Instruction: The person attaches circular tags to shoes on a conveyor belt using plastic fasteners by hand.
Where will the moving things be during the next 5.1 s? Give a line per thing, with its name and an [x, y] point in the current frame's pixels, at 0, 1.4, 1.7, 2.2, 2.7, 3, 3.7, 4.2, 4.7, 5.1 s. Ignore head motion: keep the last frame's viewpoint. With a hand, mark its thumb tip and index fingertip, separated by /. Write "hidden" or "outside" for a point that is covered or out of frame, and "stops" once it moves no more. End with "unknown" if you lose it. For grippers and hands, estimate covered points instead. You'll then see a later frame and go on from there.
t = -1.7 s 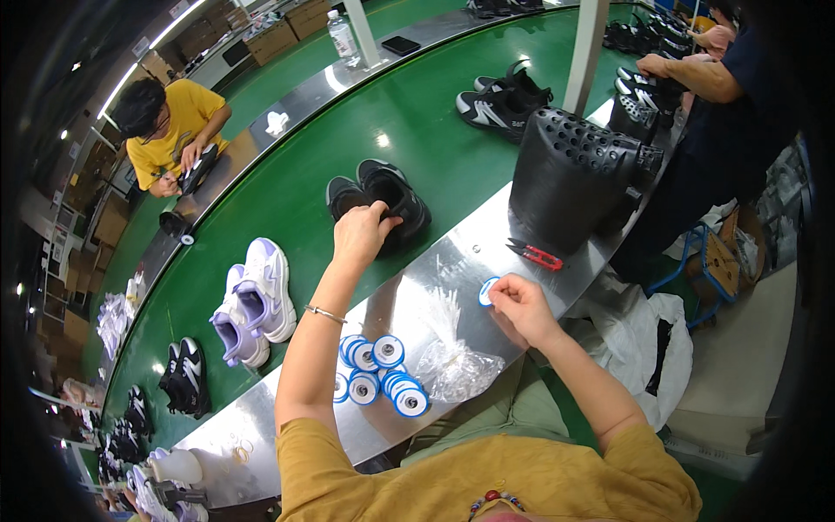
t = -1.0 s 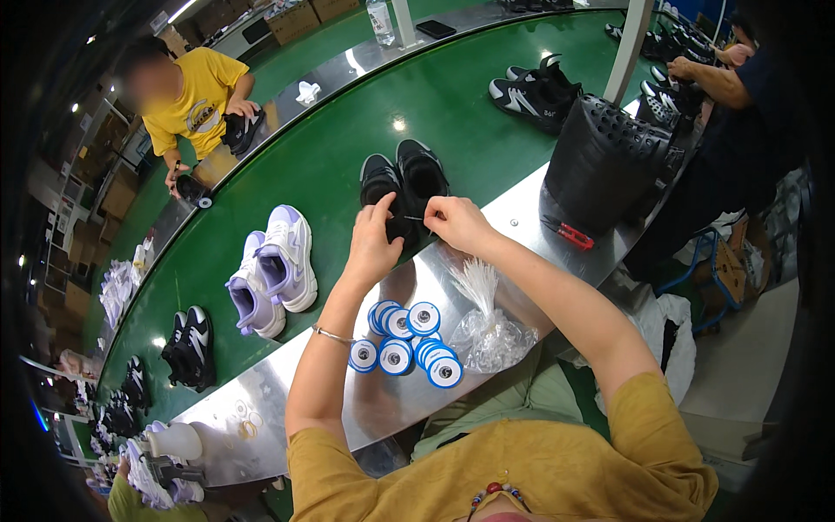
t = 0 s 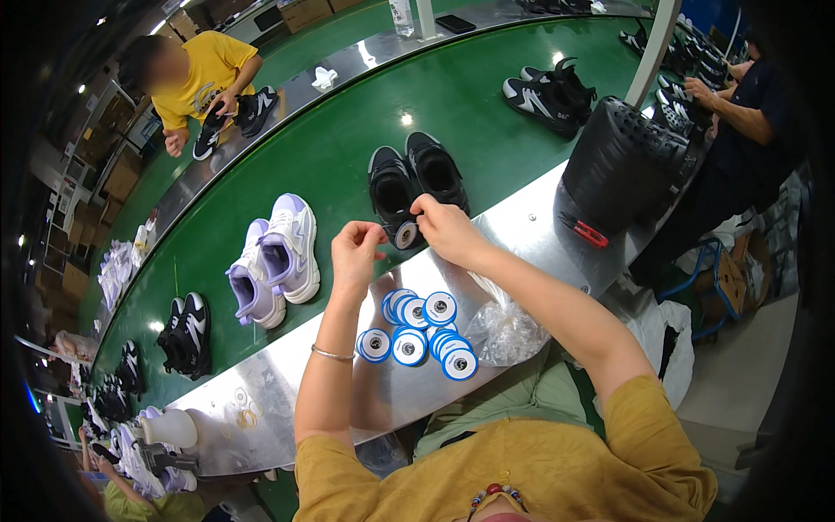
round blue and white tag: [406, 235] [398, 241] [396, 240] [390, 242] [395, 260] stops
thin clear plastic fastener: [399, 222] [386, 218] [382, 217] [381, 222] hidden hidden hidden hidden hidden hidden
thin clear plastic fastener: hidden hidden hidden hidden hidden hidden hidden [490, 215] [548, 177] [555, 239]
left hand: [378, 226]/[380, 229] [382, 227]/[384, 215] [383, 228]/[380, 210] [382, 231]/[376, 209] [357, 242]/[356, 239] [451, 284]/[448, 271] [524, 299]/[517, 279] [529, 288]/[521, 271] [529, 289]/[524, 270] [480, 328]/[466, 302]
right hand: [419, 217]/[417, 212] [392, 216]/[391, 199] [389, 217]/[387, 198] [385, 225]/[381, 205] [487, 203]/[486, 194] [504, 222]/[512, 222] [499, 212]/[507, 203] [493, 200]/[493, 199] [560, 177]/[557, 174] [562, 244]/[558, 242]

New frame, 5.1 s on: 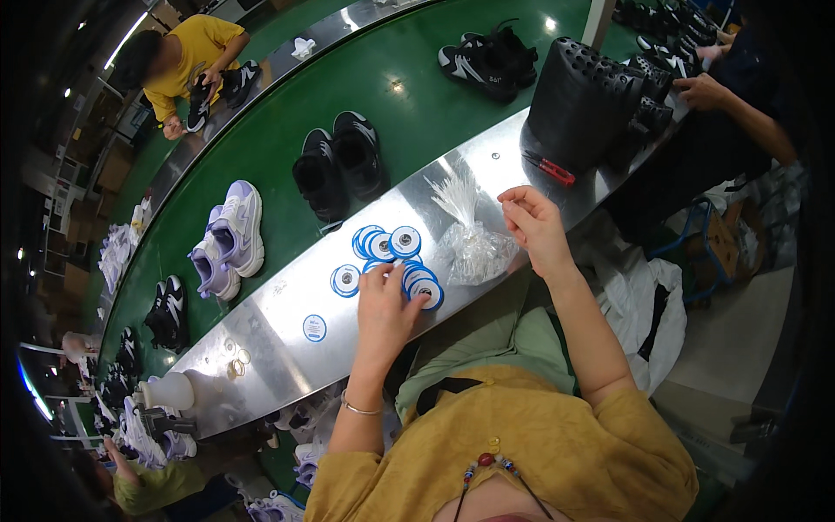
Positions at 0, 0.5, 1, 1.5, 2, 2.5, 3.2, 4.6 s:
black and grey strap sneaker: [502, 54] [502, 54] [502, 54] [502, 54] [502, 54] [502, 54] [505, 48] [475, 70]
round blue and white tag: [425, 295] [427, 256] [421, 235] [441, 227] [460, 236] [484, 224] hidden hidden
thin clear plastic fastener: [497, 198] [510, 211] [479, 221] [453, 223] [468, 215] [481, 200] [505, 64] [464, 134]
left hand: [419, 292]/[402, 266] [431, 256]/[416, 239] [415, 233]/[412, 231] [433, 232]/[431, 229] [464, 237]/[463, 224] [477, 208]/[477, 202] [499, 123]/[495, 101] [444, 143]/[444, 145]
right hand: [506, 203]/[501, 201] [517, 218]/[513, 214] [486, 228]/[482, 224] [459, 225]/[461, 224] [476, 227]/[467, 212] [486, 209]/[482, 215] [520, 70]/[521, 66] [479, 130]/[481, 133]

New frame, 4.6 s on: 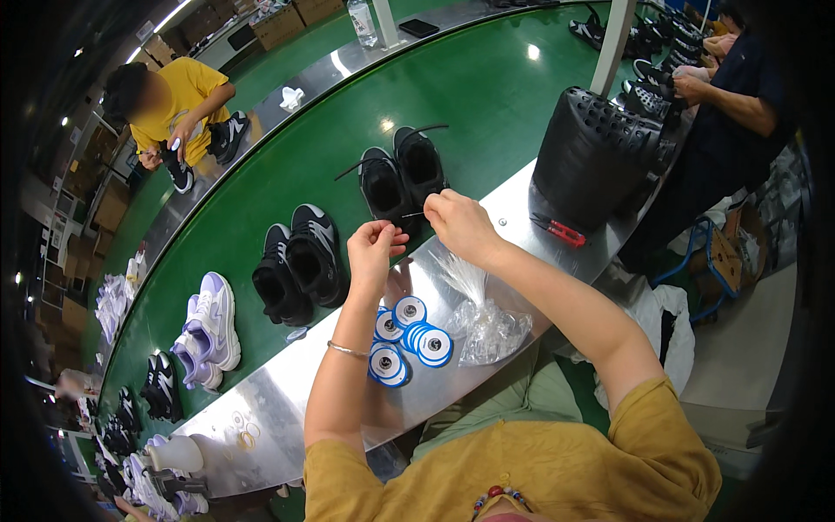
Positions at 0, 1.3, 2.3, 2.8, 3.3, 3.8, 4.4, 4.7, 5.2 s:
black and grey strap sneaker: [384, 191] [384, 191] [384, 191] [384, 191] [384, 191] [384, 191] [335, 212] [360, 244] [400, 267]
round blue and white tag: hidden hidden [393, 238] [388, 240] [383, 244] [379, 247] [374, 274] hidden hidden
thin clear plastic fastener: [412, 215] [398, 212] [383, 222] [378, 227] [375, 232] [371, 235] hidden hidden hidden
left hand: [391, 225]/[393, 224] [396, 217]/[401, 218] [375, 228]/[378, 215] [379, 232]/[374, 213] [376, 233]/[371, 214] [369, 237]/[361, 218] [343, 231]/[333, 232] [378, 267]/[347, 254] [422, 297]/[384, 278]
right hand: [430, 209]/[433, 211] [405, 208]/[393, 181] [389, 217]/[385, 188] [382, 221]/[377, 190] [379, 227]/[372, 198] [375, 229]/[367, 204] [371, 260]/[373, 253] [423, 242]/[418, 224] [448, 258]/[435, 247]

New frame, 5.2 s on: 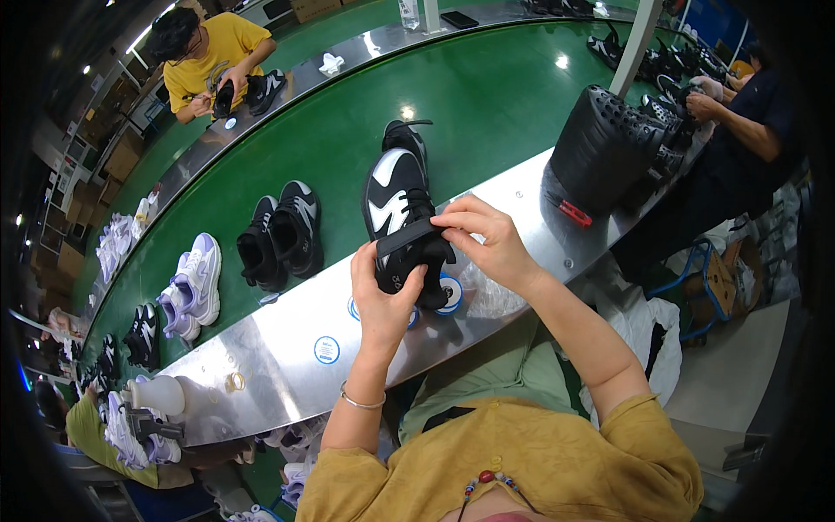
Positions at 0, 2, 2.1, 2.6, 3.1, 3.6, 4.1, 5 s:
black and grey strap sneaker: [402, 224] [323, 183] stops
black and grey strap sneaker: [403, 138] [387, 140] [388, 140] [375, 150] [363, 156] [358, 157] [352, 164] [365, 166]
left hand: [420, 270]/[385, 246] [367, 172]/[370, 156] [367, 173]/[370, 159] [348, 189]/[352, 180] [338, 196]/[338, 188] [335, 193]/[334, 185] [326, 164]/[325, 158] [497, 253]/[495, 225]
right hand: [451, 233]/[440, 219] [394, 221]/[377, 208] [393, 222]/[377, 208] [389, 161]/[389, 152] [389, 174]/[381, 172] [376, 187]/[369, 181] [466, 152]/[457, 145] [464, 191]/[466, 191]

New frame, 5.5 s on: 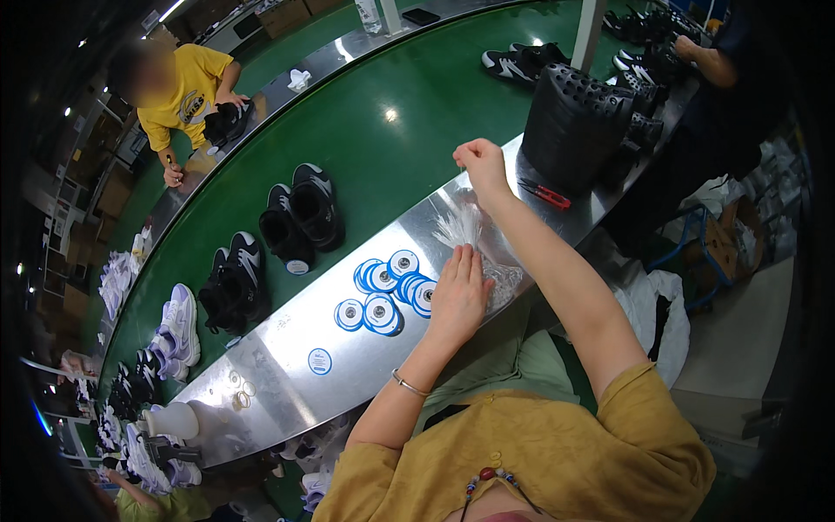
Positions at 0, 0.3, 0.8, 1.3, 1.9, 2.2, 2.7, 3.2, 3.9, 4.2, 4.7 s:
round blue and white tag: hidden hidden [435, 290] [430, 283] [421, 274] [435, 278] [450, 281] [464, 312] hidden hidden hidden
thin clear plastic fastener: [458, 170] [454, 166] [524, 194] [522, 232] [468, 267] [452, 269] [461, 270] [470, 286] hidden hidden hidden
left hand: [488, 280]/[474, 254] [489, 278]/[475, 252] [432, 289]/[421, 269] [434, 288]/[418, 272] [422, 272]/[421, 276] [431, 279]/[432, 280] [452, 283]/[452, 273] [471, 296]/[466, 290] [530, 515]/[578, 479] [543, 511]/[583, 489] [548, 439]/[575, 427]
right hand: [457, 152]/[456, 156] [466, 143]/[462, 147] [525, 194]/[523, 195] [526, 235]/[525, 238] [476, 272]/[478, 271] [458, 272]/[461, 272] [470, 276]/[465, 263] [480, 294]/[470, 290] [421, 343]/[422, 340] [417, 336]/[415, 332] [689, 338]/[624, 401]

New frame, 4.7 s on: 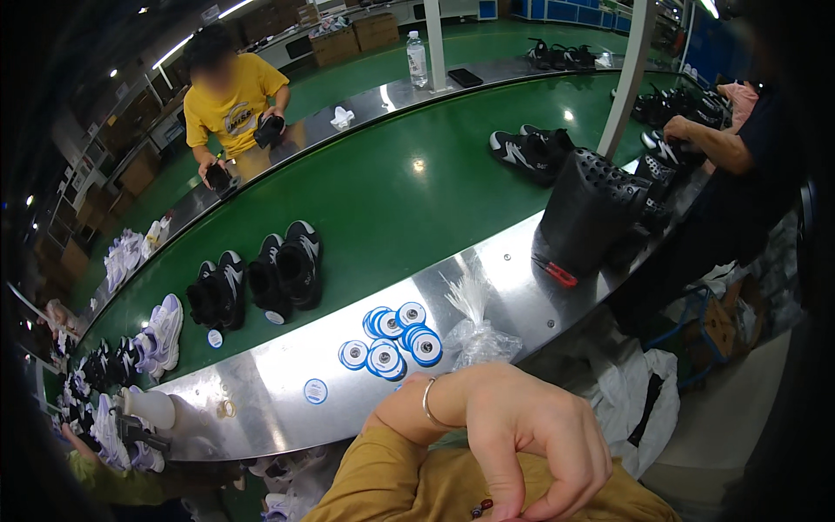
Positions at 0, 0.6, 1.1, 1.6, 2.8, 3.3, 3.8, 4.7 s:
round blue and white tag: hidden [386, 378] [377, 369] [374, 361] [366, 351] [366, 345] [364, 345] [371, 374]
left hand: outside/[520, 519] [474, 498]/[502, 500] [484, 499]/[504, 499] [458, 493]/[497, 494] [400, 472]/[477, 472] [409, 469]/[453, 456] [412, 462]/[450, 450] [489, 479]/[526, 471]
right hand: [647, 460]/[570, 505] [524, 484]/[512, 497] [518, 479]/[530, 488] [510, 473]/[522, 479] [500, 443]/[502, 447] [497, 422]/[492, 428] [475, 439]/[482, 431] [373, 376]/[373, 371]

